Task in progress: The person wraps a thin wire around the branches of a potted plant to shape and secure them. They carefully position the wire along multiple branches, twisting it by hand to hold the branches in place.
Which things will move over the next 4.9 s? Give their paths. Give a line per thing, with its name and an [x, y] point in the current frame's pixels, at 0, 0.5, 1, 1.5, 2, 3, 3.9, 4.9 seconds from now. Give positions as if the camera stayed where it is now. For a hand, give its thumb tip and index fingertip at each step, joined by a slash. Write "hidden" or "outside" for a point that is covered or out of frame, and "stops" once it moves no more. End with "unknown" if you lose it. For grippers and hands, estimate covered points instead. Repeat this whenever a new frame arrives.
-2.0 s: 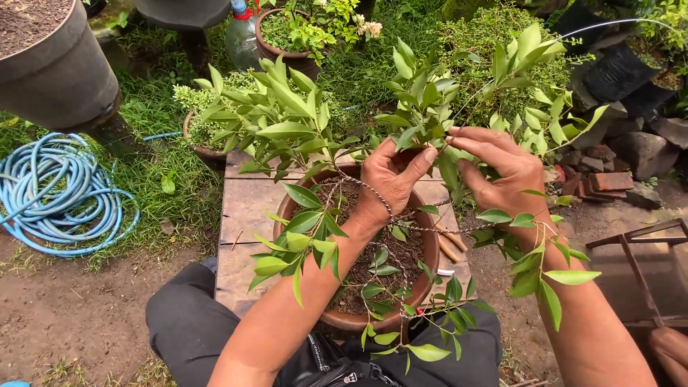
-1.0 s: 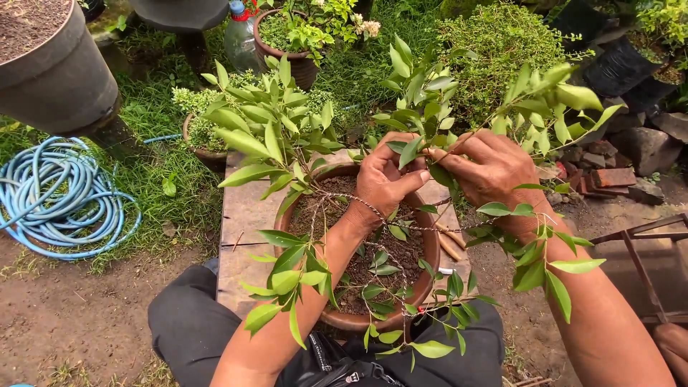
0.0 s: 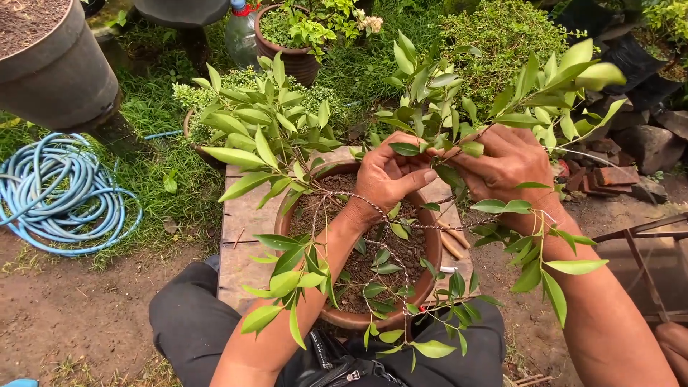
thin silver wire: [570, 152] [586, 140] [579, 150] [577, 150] [578, 150] [575, 155] [580, 181] [569, 145]
left hand: [439, 174]/[430, 148] [433, 178]/[436, 150] [434, 165]/[440, 160] [431, 159]/[438, 154] [428, 164]/[433, 146] [441, 176]/[441, 158] [440, 176]/[438, 157] [438, 174]/[434, 157]
right hand: [449, 160]/[452, 162] [459, 161]/[441, 156] [467, 160]/[448, 154] [452, 162]/[449, 154] [453, 160]/[450, 155] [453, 163]/[439, 155] [469, 173]/[453, 169] [468, 155]/[450, 155]

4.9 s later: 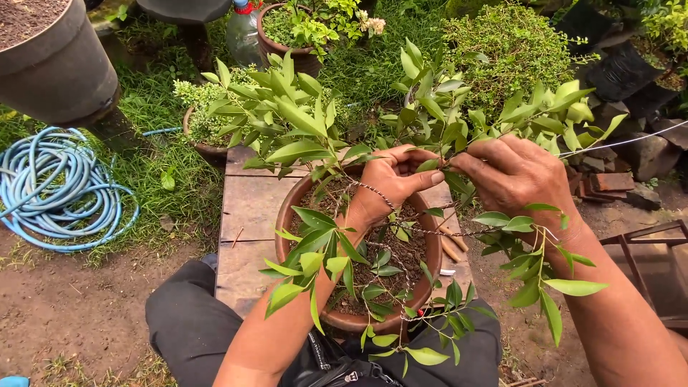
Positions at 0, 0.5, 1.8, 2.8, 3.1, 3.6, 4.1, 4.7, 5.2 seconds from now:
thin silver wire: [575, 152] [584, 145] [610, 116] [475, 166] [465, 170] [460, 157] [467, 156] [460, 157] [453, 158]
left hand: [442, 177]/[438, 160] [441, 179]/[437, 160] [442, 173]/[439, 160] [447, 184]/[445, 173] [445, 183]/[448, 171] [435, 168]/[436, 161] [437, 170]/[437, 157] [441, 170]/[441, 160] [437, 171]/[434, 160]
right hand: [474, 159]/[456, 159] [451, 160]/[457, 155] [458, 163]/[462, 157] [463, 172]/[465, 177] [461, 174]/[457, 181] [494, 192]/[470, 193] [477, 159]/[458, 160] [467, 161]/[456, 160] [468, 162]/[447, 158]

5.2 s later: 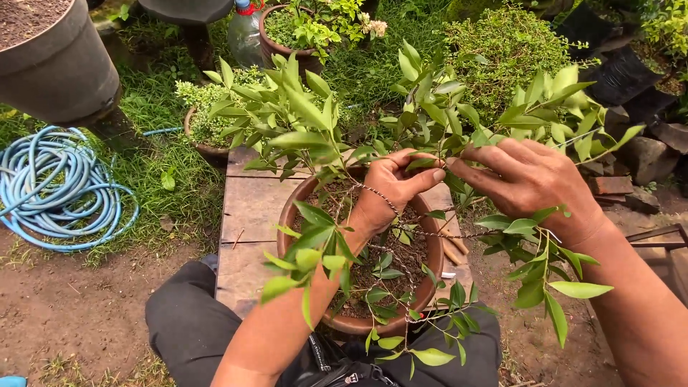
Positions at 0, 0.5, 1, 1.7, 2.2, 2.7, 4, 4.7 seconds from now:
thin silver wire: [457, 161] [452, 166] [463, 162] [468, 157] [458, 146] [458, 158] [485, 165] [598, 141]
left hand: [441, 174]/[437, 163] [443, 174]/[441, 166] [447, 171]/[443, 155] [450, 173]/[443, 161] [446, 173]/[442, 159] [456, 183]/[452, 170] [433, 162]/[416, 152] [437, 163]/[421, 155]
right hand: [472, 166]/[452, 162] [479, 160]/[452, 161] [484, 164]/[480, 161] [461, 151]/[469, 143] [459, 147]/[456, 137] [478, 153]/[482, 167] [545, 187]/[539, 183] [460, 176]/[459, 159]

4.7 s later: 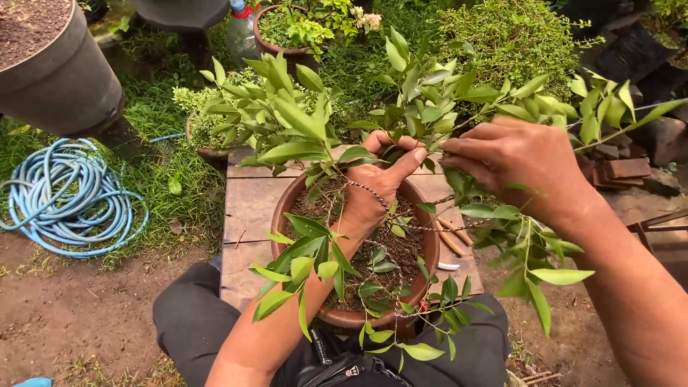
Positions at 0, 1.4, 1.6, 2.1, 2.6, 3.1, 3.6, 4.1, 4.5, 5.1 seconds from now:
thin silver wire: [581, 121] [586, 130] [602, 115] [615, 108] [612, 123] [605, 100] [588, 109] [593, 63] [446, 125] hidden
left hand: [420, 153]/[404, 146] [435, 160]/[416, 144] [434, 160]/[414, 140] [434, 158]/[415, 142] [437, 160]/[438, 143] [432, 155]/[429, 142] [435, 162]/[428, 144] [446, 161]/[438, 145] [427, 157]/[422, 126] [330, 240]/[334, 220]
right hand: [444, 166]/[443, 148] [459, 128]/[450, 130] [473, 139]/[458, 145] [446, 130]/[452, 135] [451, 141]/[462, 142] [442, 136]/[450, 135] [451, 131]/[456, 123] [460, 134]/[458, 121] [461, 123]/[455, 102] [474, 268]/[474, 254]

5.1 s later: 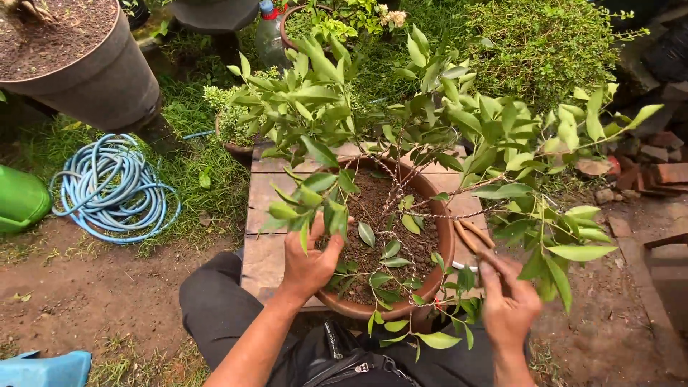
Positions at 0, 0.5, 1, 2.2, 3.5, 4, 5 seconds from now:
thin silver wire: hidden hidden hidden hidden [522, 71] [522, 71] [544, 87]
leafy plant in a terracotta pot: [398, 197] [387, 188] [388, 189] [393, 193] [387, 193] stops
left hand: [340, 230]/[344, 210] [378, 177]/[386, 168] [394, 193]/[402, 186] [421, 185]/[419, 169] [411, 178]/[416, 159] [414, 181]/[421, 159] [416, 181]/[421, 161]
right hand: [486, 265]/[487, 251] [439, 231]/[450, 215] [437, 232]/[447, 215] [439, 233]/[448, 217] [437, 233]/[445, 219] [475, 288]/[461, 266] [440, 160]/[451, 136]

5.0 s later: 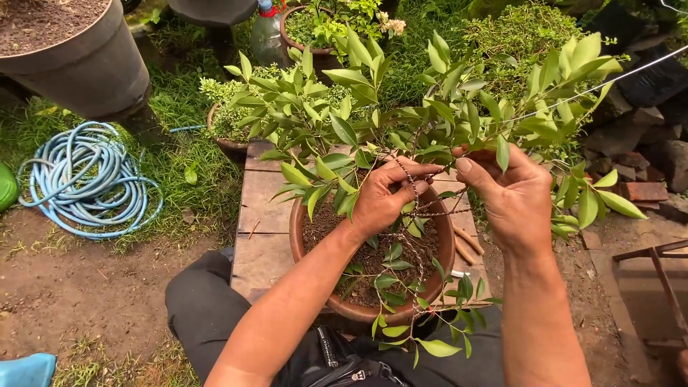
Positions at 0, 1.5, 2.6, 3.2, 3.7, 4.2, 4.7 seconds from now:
thin silver wire: [570, 99] [562, 147] [496, 282] [521, 264] [559, 161] [583, 164] [590, 156]
left hand: [429, 184]/[436, 165] [422, 179]/[423, 171] [425, 170]/[420, 171] [426, 172]/[423, 176] [421, 177]/[428, 167] [444, 179]/[435, 152] [448, 158]/[452, 141]
right hand: [457, 165]/[469, 142] [468, 167]/[475, 154] [459, 219]/[463, 184] [456, 187]/[459, 172] [473, 177]/[479, 150] [475, 180]/[485, 150] [461, 177]/[474, 143]

